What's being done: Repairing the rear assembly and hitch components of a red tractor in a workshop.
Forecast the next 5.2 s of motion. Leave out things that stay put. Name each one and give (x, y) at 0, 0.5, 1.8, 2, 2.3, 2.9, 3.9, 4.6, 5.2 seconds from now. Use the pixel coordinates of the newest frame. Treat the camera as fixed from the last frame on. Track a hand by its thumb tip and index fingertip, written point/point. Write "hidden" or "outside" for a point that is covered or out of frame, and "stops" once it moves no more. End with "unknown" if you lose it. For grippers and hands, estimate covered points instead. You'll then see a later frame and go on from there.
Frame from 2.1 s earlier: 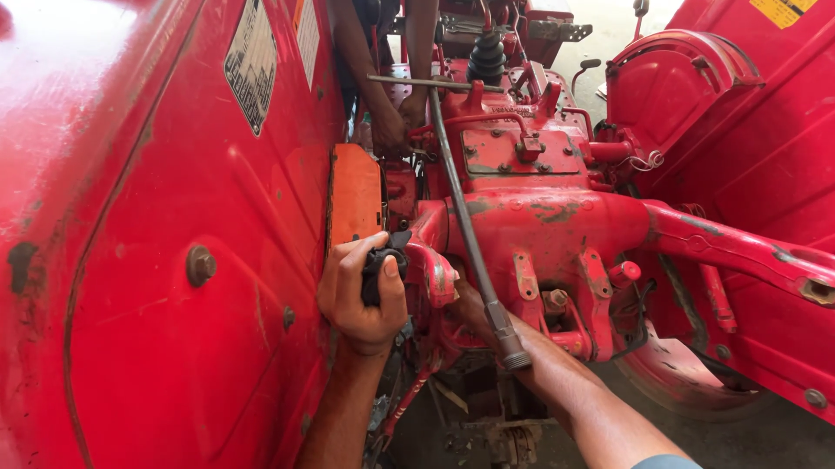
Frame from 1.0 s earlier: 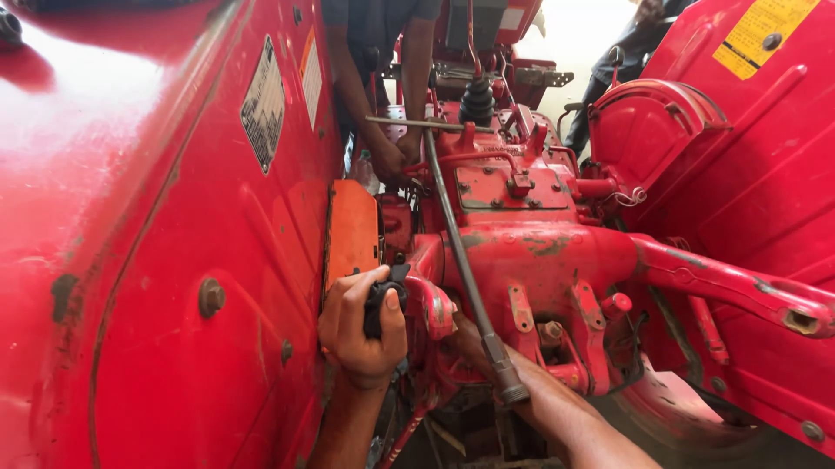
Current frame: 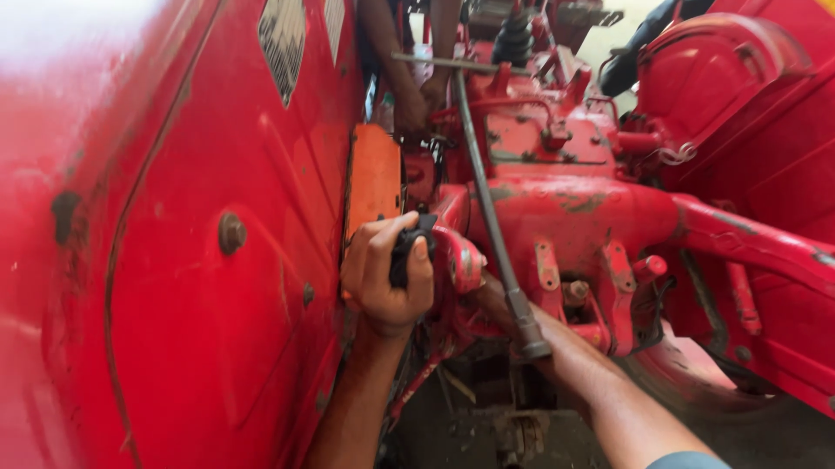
black cloth: (411, 250) (408, 254) (416, 269) (412, 263) (407, 260) (395, 263) (396, 268) (413, 264) (402, 265)
right hand: (457, 319)/(441, 312) (408, 281)/(391, 276) (443, 252)/(425, 246) (443, 254)/(424, 247) (444, 255)/(423, 247) (441, 251)/(420, 244) (434, 303)/(423, 295) (491, 312)/(476, 305) (517, 249)/(518, 222)

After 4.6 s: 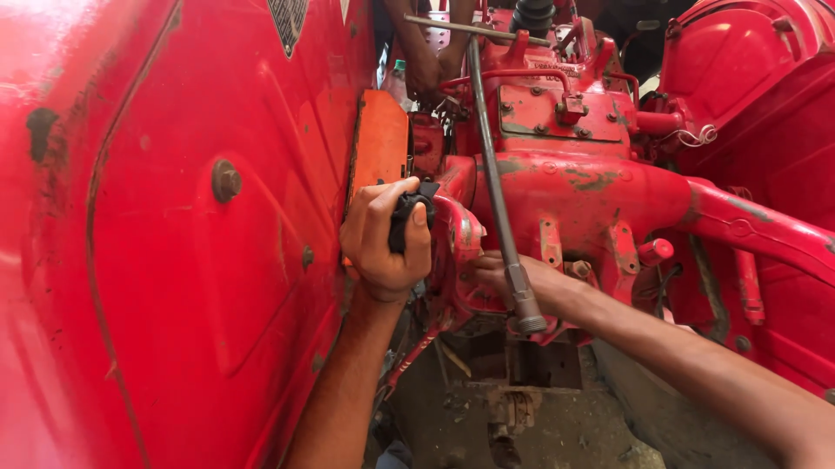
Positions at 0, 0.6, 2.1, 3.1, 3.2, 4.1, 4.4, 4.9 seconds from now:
black cloth: (411, 216) (401, 218) (370, 180) stops
red forked lift arm: (457, 228) (448, 226) (425, 210) (428, 200) stops
left hand: (419, 202)/(410, 180) (410, 203)/(401, 183) (404, 199)/(388, 171) (434, 196)/(458, 167) (445, 190)/(469, 173) (463, 201)/(473, 182) (469, 211)/(475, 187) (465, 208)/(470, 187)
right hand: (494, 285)/(479, 277) (525, 219)/(527, 191) (425, 227)/(422, 182) (429, 224)/(428, 174) stops

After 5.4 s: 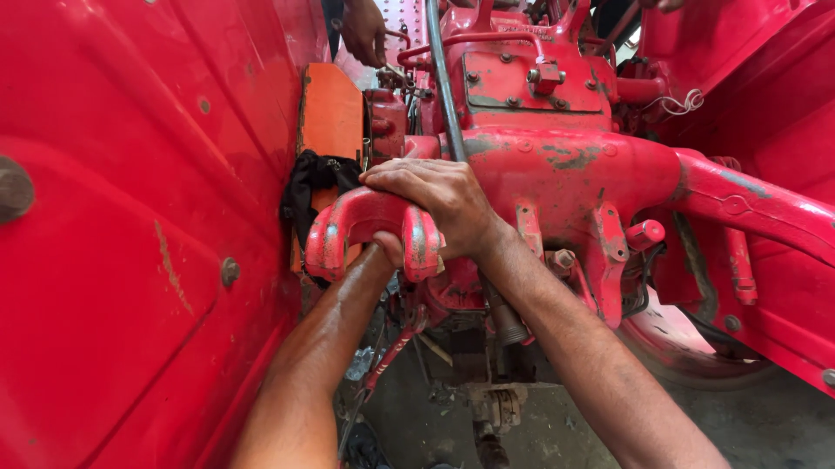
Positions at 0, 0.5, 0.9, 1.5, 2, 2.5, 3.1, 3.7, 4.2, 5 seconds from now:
left hand: (430, 207)/(439, 191) (404, 199)/(425, 178) (426, 222)/(428, 198) (425, 219)/(434, 193) (400, 206)/(418, 185) (418, 218)/(417, 188) (432, 238)/(428, 196) (418, 225)/(422, 194) (425, 249)/(423, 196) (367, 258)/(365, 198)

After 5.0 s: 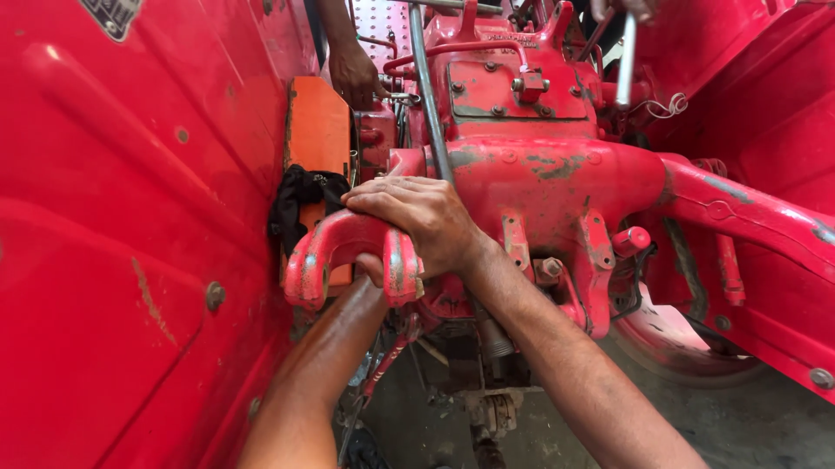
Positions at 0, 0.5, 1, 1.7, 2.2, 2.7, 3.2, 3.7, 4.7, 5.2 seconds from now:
black cloth: (298, 199) (298, 199) (298, 199) (298, 199) (298, 199) (298, 199) (298, 199) (314, 234) (354, 360) (511, 393)
red forked lift arm: (352, 229) (356, 224) (354, 233) (349, 240) (343, 251) (342, 276) (348, 297) (384, 292) (312, 355) (312, 355)
left hand: (357, 267)/(352, 207) (390, 218)/(408, 191) (360, 229)/(382, 193) (379, 225)/(401, 202) (353, 269)/(356, 230) (243, 287)/(308, 266) (299, 306)/(330, 292) (349, 330)/(363, 324) (311, 419)/(328, 378) outside
right hand: (357, 261)/(353, 201) (359, 256)/(356, 195) (357, 267)/(353, 206) (356, 269)/(349, 207) (344, 284)/(338, 222) (348, 304)/(333, 241) (383, 313)/(354, 287) (323, 252)/(315, 220) (352, 452)/(336, 429) (534, 396)/(491, 383)

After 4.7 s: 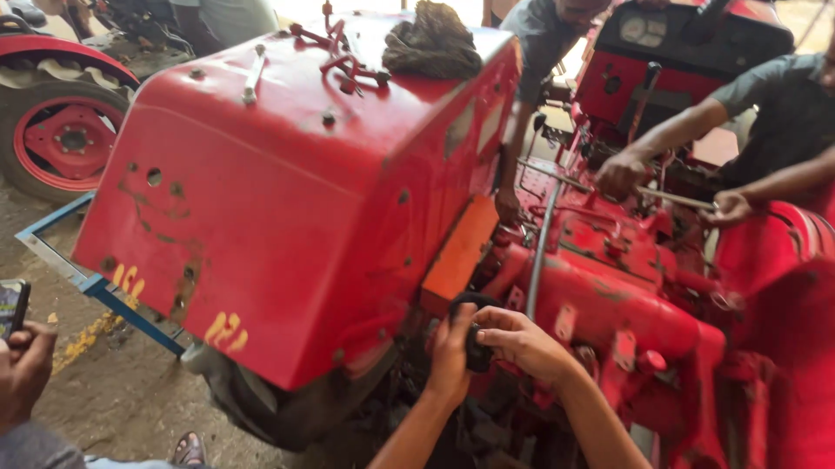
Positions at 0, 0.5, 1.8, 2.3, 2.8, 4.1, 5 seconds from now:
black cloth: (474, 332) (565, 399) (333, 87) (327, 70) (491, 99) (603, 331) (603, 331)
left hand: (467, 313)/(475, 308) (586, 377)/(588, 357) (313, 24)/(317, 3) (306, 16)/outside unknown
right hand: (480, 334)/(472, 328) (581, 397)/(555, 378) (351, 58)/(351, 50) (358, 21)/(366, 27) (551, 68)/(535, 85) (546, 282)/(542, 272) (538, 277)/(540, 274)

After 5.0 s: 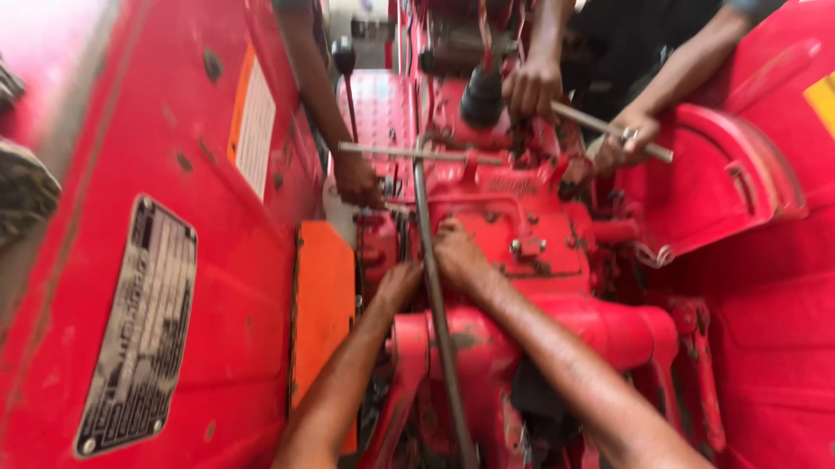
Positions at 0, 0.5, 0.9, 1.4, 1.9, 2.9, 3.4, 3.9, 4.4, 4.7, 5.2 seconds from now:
left hand: (420, 276)/(424, 272) (422, 279)/(422, 271) (424, 282)/(424, 271) (428, 292)/(431, 280) (423, 288)/(423, 285) (424, 288)/(426, 279) (421, 281)/(426, 271) (423, 284)/(422, 278) (424, 283)/(424, 274) (423, 284)/(423, 274) (416, 284)/(418, 278)

